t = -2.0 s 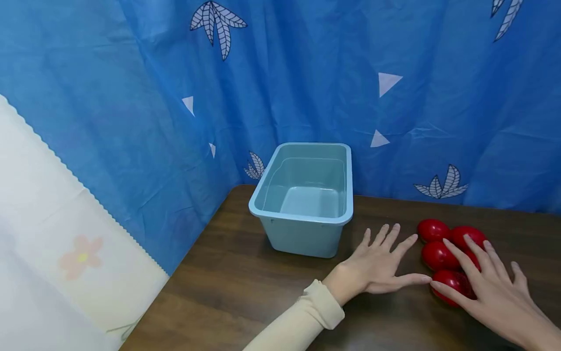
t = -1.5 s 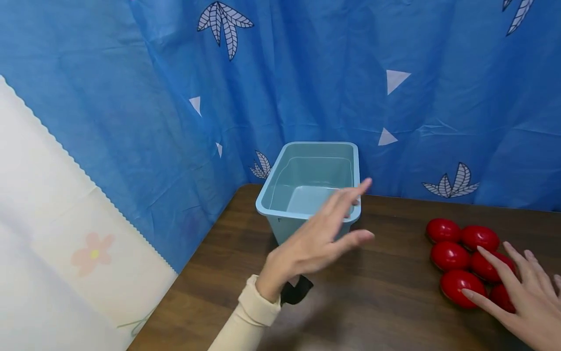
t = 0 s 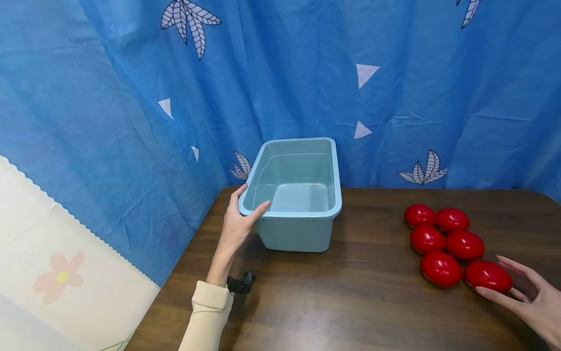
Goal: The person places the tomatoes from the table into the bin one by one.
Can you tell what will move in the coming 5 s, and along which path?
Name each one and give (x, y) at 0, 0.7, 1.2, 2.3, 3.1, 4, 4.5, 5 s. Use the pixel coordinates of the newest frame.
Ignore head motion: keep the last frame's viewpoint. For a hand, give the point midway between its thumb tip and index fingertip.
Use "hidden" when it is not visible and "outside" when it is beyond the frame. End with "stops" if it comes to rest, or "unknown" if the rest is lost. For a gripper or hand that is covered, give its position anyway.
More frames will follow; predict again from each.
red tomato: (488, 277) (496, 260) (398, 187) (290, 140) (299, 208) stops
right hand: (497, 266) (499, 247) (400, 182) (289, 133) (295, 124) (390, 156) (483, 215) (480, 226)

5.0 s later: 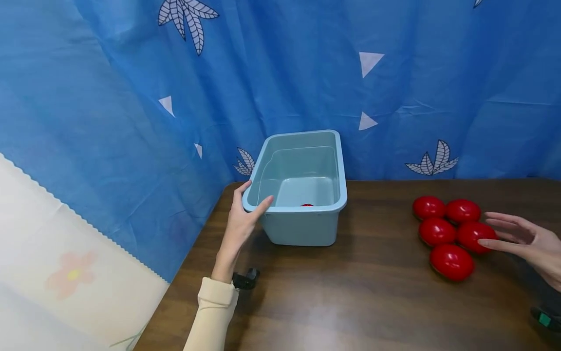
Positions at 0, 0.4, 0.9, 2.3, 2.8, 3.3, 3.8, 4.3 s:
red tomato: (476, 237) (476, 235) (478, 236) (371, 151) (304, 136) (293, 136) (301, 140) (295, 186)
right hand: (492, 221) (481, 227) (485, 225) (372, 143) (306, 129) (293, 128) (301, 130) (305, 126)

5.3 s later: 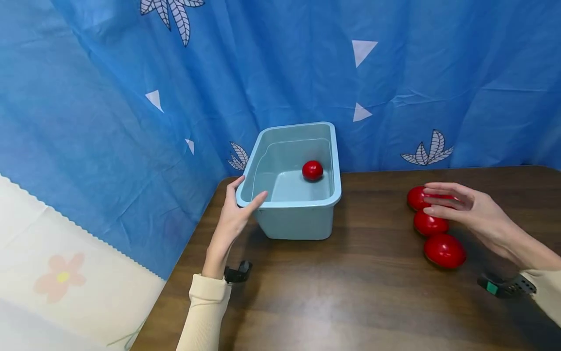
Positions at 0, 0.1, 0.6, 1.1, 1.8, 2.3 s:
red tomato: (444, 252) (444, 252) (443, 251) (442, 252) (442, 253) (413, 199)
right hand: (431, 197) (442, 210) (446, 245) (440, 251) (440, 248) (417, 193)

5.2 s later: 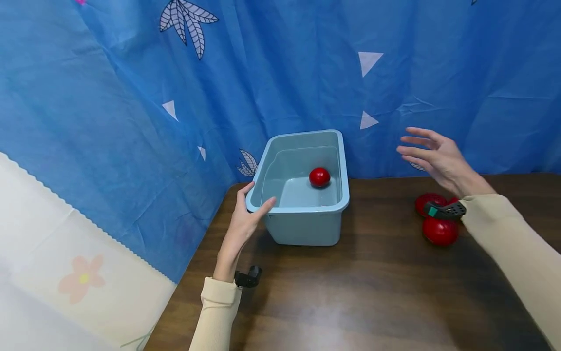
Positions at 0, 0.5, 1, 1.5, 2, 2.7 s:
red tomato: (467, 208) (467, 208) (467, 208) (468, 205) (472, 195) (395, 144)

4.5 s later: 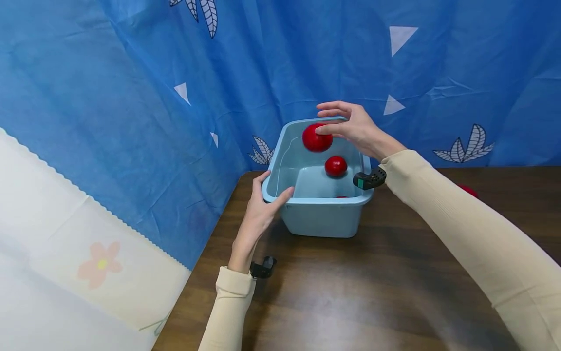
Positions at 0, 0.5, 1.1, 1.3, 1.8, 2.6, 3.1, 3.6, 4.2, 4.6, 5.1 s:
red tomato: hidden hidden (468, 226) (468, 226) (468, 226) (468, 223) (467, 212) (436, 182) (355, 135) (328, 120) (319, 128)
right hand: (318, 117) (322, 118) (392, 128) (431, 151) (479, 200) (470, 218) (470, 206) (440, 173) (360, 126) (329, 110) (321, 118)

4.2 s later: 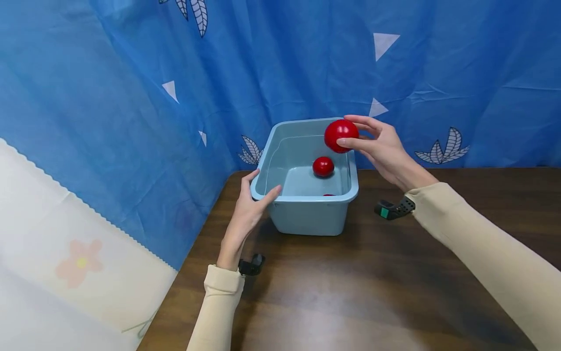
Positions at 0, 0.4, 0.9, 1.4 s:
red tomato: (341, 136) (315, 120) (307, 128) (324, 179)
right hand: (345, 127) (316, 111) (308, 118) (312, 117)

